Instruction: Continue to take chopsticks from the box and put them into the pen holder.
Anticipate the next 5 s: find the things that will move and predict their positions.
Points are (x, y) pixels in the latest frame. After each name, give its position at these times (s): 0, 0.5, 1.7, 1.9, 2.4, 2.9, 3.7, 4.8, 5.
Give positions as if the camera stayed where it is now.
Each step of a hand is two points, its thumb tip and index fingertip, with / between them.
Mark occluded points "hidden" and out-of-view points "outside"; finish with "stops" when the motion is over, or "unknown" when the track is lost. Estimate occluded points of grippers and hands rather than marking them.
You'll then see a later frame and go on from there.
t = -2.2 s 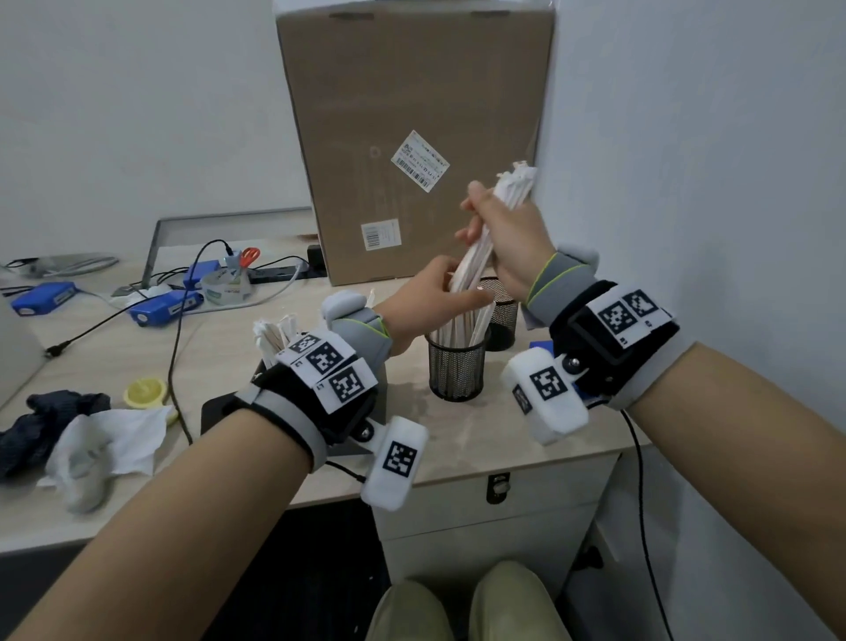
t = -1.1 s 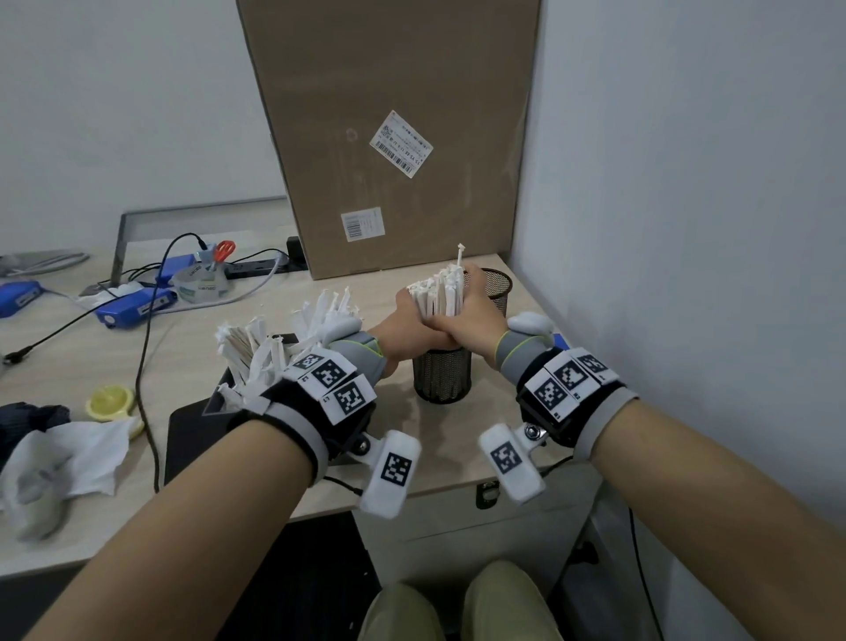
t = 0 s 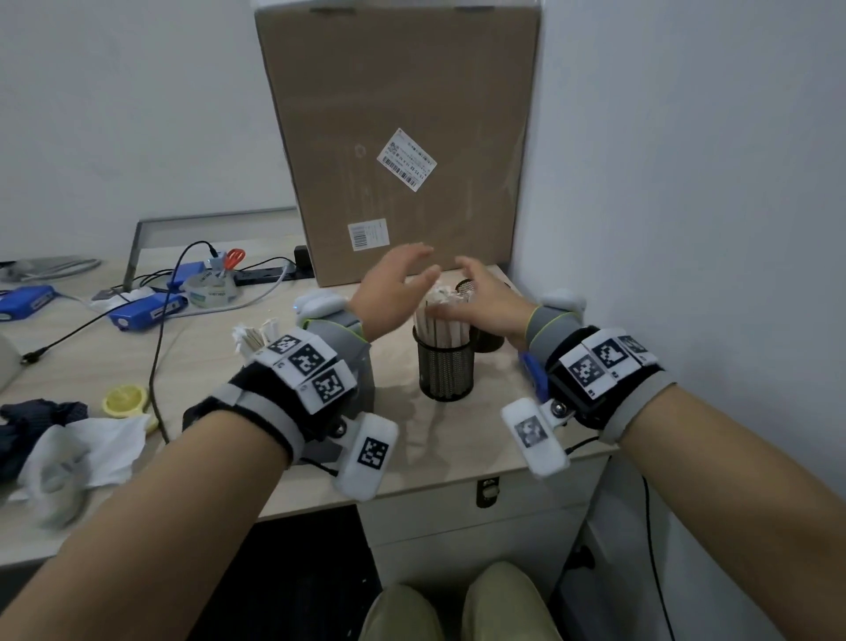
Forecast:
bunch of white wrapped chopsticks: hidden hidden (344, 346) (345, 348) (328, 333) (293, 308) (266, 254) (410, 298) (422, 327)
left hand: (436, 265)/(432, 245) (332, 372)/(323, 325) (359, 355)/(345, 340) (361, 363)/(355, 345) (344, 340)/(340, 325) (305, 283)/(314, 286) (255, 215)/(261, 214) (455, 305)/(467, 293) (473, 319)/(482, 311)
right hand: (427, 309)/(453, 261) (365, 350)/(373, 370) (353, 356)/(362, 368) (356, 356)/(360, 370) (355, 356)/(360, 370) (356, 357)/(359, 370) (397, 282)/(371, 294) (372, 160)/(348, 217) (355, 215)/(349, 263)

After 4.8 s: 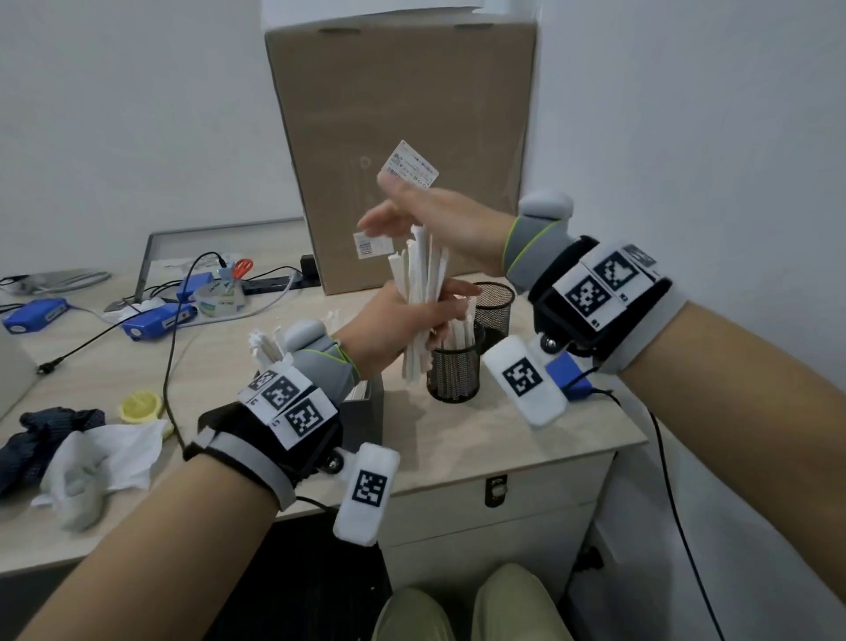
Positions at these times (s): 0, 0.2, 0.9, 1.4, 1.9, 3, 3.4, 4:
bunch of white wrapped chopsticks: (419, 301) (431, 329) (429, 294) (446, 269) (418, 274) (445, 311) (440, 332) hidden
left hand: (462, 307)/(474, 296) (480, 320)/(488, 313) (453, 275)/(461, 260) (461, 254)/(478, 245) (425, 245)/(436, 256) (461, 295)/(447, 307) (463, 332)/(427, 286) (343, 352)/(340, 333)
right hand: (383, 171)/(359, 225) (367, 223)/(361, 269) (391, 258)/(404, 244) (423, 233)/(425, 231) (438, 327)/(447, 285) (423, 264)/(418, 237) (432, 292)/(423, 273) (374, 345)/(387, 351)

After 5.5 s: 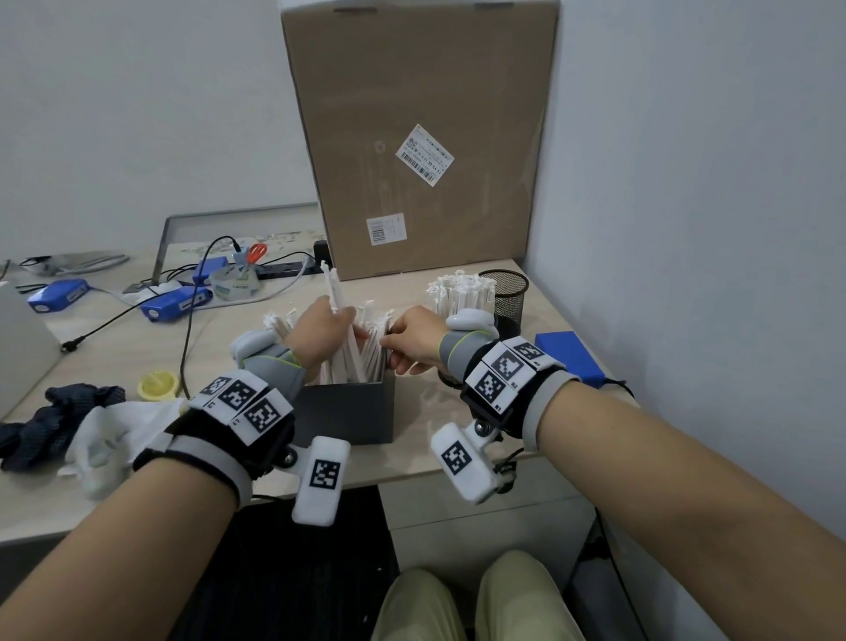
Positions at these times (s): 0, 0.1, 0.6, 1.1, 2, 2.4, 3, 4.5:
bunch of white wrapped chopsticks: (341, 324) (335, 311) (307, 245) (388, 258) (460, 310) (449, 282) (488, 268) (495, 265)
left hand: (351, 305)/(358, 315) (342, 291)/(349, 292) (301, 202)/(304, 210) (393, 221)/(399, 237) (511, 300)/(514, 305) (482, 254)/(487, 258) (507, 250)/(515, 235) (461, 306)/(466, 280)
right hand: (381, 338)/(389, 356) (382, 337)/(390, 356) (419, 274)/(403, 287) (462, 268)/(403, 278) (390, 217)/(379, 267) (425, 201)/(428, 225) (471, 216)/(451, 242) (504, 228)/(502, 237)

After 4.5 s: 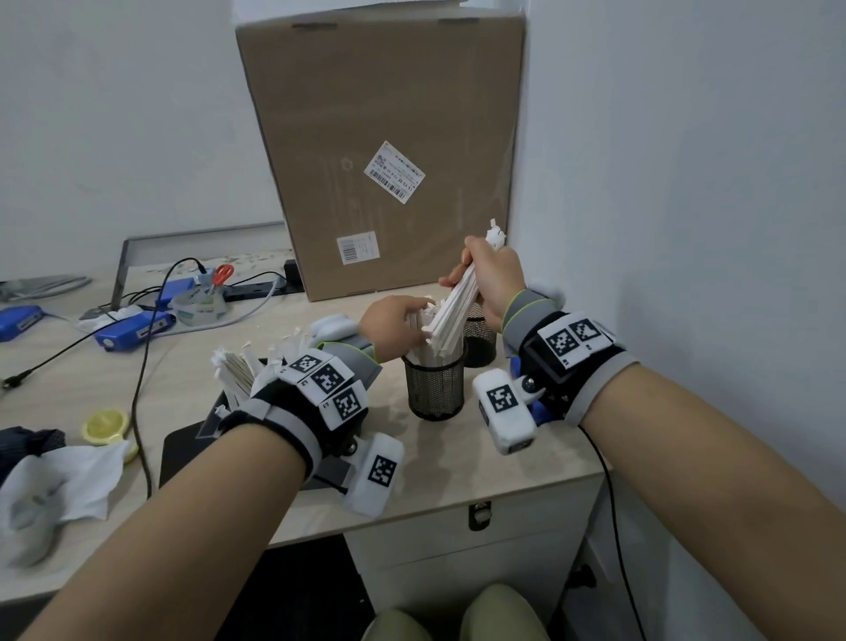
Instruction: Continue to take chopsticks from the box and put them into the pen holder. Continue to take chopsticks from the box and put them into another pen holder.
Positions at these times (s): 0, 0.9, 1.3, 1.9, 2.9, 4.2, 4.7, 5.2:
dark gray open box: (258, 420) (258, 420) (258, 420) (258, 420) (258, 420) (281, 433) stops
bunch of white wrapped chopsticks: (461, 291) (430, 327) (435, 328) hidden hidden hidden hidden hidden
bunch of white wrapped chopsticks: hidden hidden hidden hidden (331, 377) (317, 364) (302, 357) (283, 333)
left hand: (428, 333)/(434, 305) (443, 358)/(388, 296) (452, 346)/(411, 297) (457, 341)/(446, 285) (324, 393)/(316, 370) (289, 371)/(309, 378) (325, 367)/(322, 364) (305, 319)/(311, 322)
right hand: (470, 251)/(468, 262) (410, 321)/(430, 285) (423, 325)/(433, 312) (432, 308)/(436, 265) (331, 385)/(351, 415) (337, 386)/(354, 357) (332, 381)/(349, 371) (340, 377)/(338, 394)

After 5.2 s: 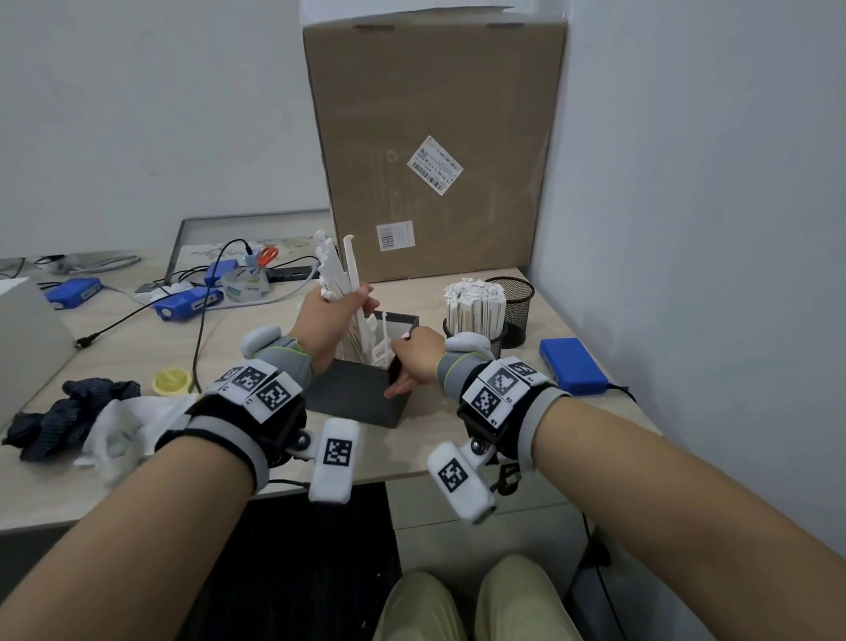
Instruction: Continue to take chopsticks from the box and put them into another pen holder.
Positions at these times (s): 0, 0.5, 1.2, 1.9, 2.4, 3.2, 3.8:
dark gray open box: (360, 378) (384, 354) stops
black mesh pen holder: (473, 353) (473, 353) (473, 353) (473, 353) (473, 353) (474, 358) (457, 341)
bunch of white wrapped chopsticks: (346, 299) (332, 250) (393, 252) (404, 255) (454, 315) (418, 312) (419, 303)
left hand: (365, 288)/(372, 290) (345, 225)/(350, 225) (415, 238)/(412, 239) (436, 244)/(435, 247) (495, 314)/(485, 320) (445, 278)/(450, 284) (442, 269)/(447, 277)
right hand: (391, 344)/(390, 357) (430, 291)/(424, 297) (451, 281)/(407, 285) (455, 279)/(407, 297) (431, 170)/(408, 206) (494, 339)/(496, 333) (460, 325)/(464, 331)

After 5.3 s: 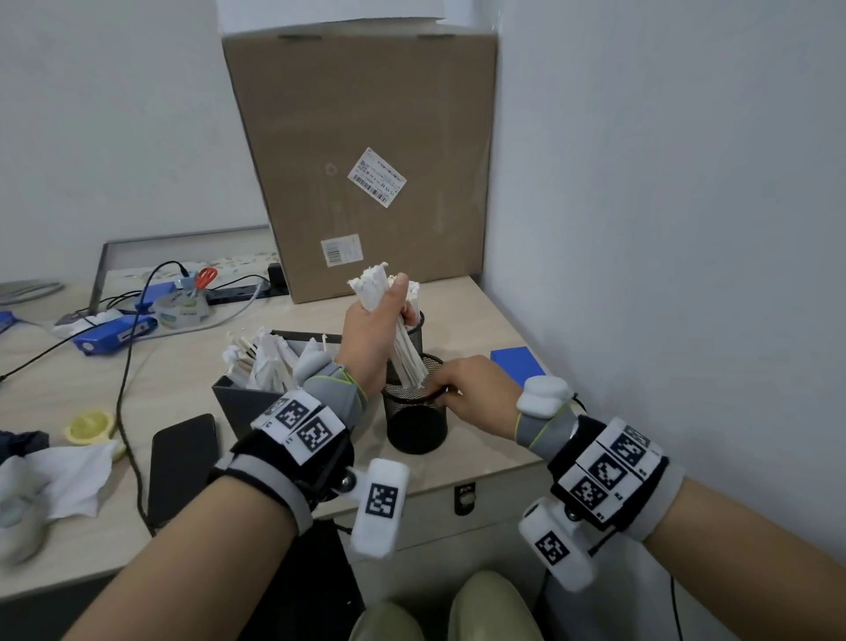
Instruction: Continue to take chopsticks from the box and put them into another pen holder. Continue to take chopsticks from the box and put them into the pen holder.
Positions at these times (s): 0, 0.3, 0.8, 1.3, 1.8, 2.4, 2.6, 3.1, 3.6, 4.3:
dark gray open box: (280, 397) (280, 397) (280, 397) (280, 397) (280, 397) (280, 397) (280, 397) (269, 404) (272, 372) (280, 373)
black mesh pen holder: (416, 407) (417, 407) (417, 411) (415, 414) (423, 408) (430, 376) (424, 368) stops
bunch of white wrapped chopsticks: (394, 328) (407, 353) (417, 369) (421, 375) (433, 369) (448, 340) (447, 333) stops
left hand: (403, 276)/(411, 313) (435, 314)/(421, 334) (447, 359)/(411, 342) (445, 350)/(381, 316) (436, 316)/(409, 293) (287, 331)/(304, 319) (281, 358)/(303, 347) (280, 374)/(303, 360) (307, 388)/(310, 362) (305, 365)/(304, 346)
right hand: (443, 396)/(423, 394) (444, 396)/(425, 394) (438, 395)/(428, 393) (439, 396)/(431, 396) (453, 390)/(438, 393) (435, 358)/(424, 347) (361, 349)/(368, 354) (351, 345)/(358, 361) (348, 332)/(350, 319) (334, 339)/(347, 324)

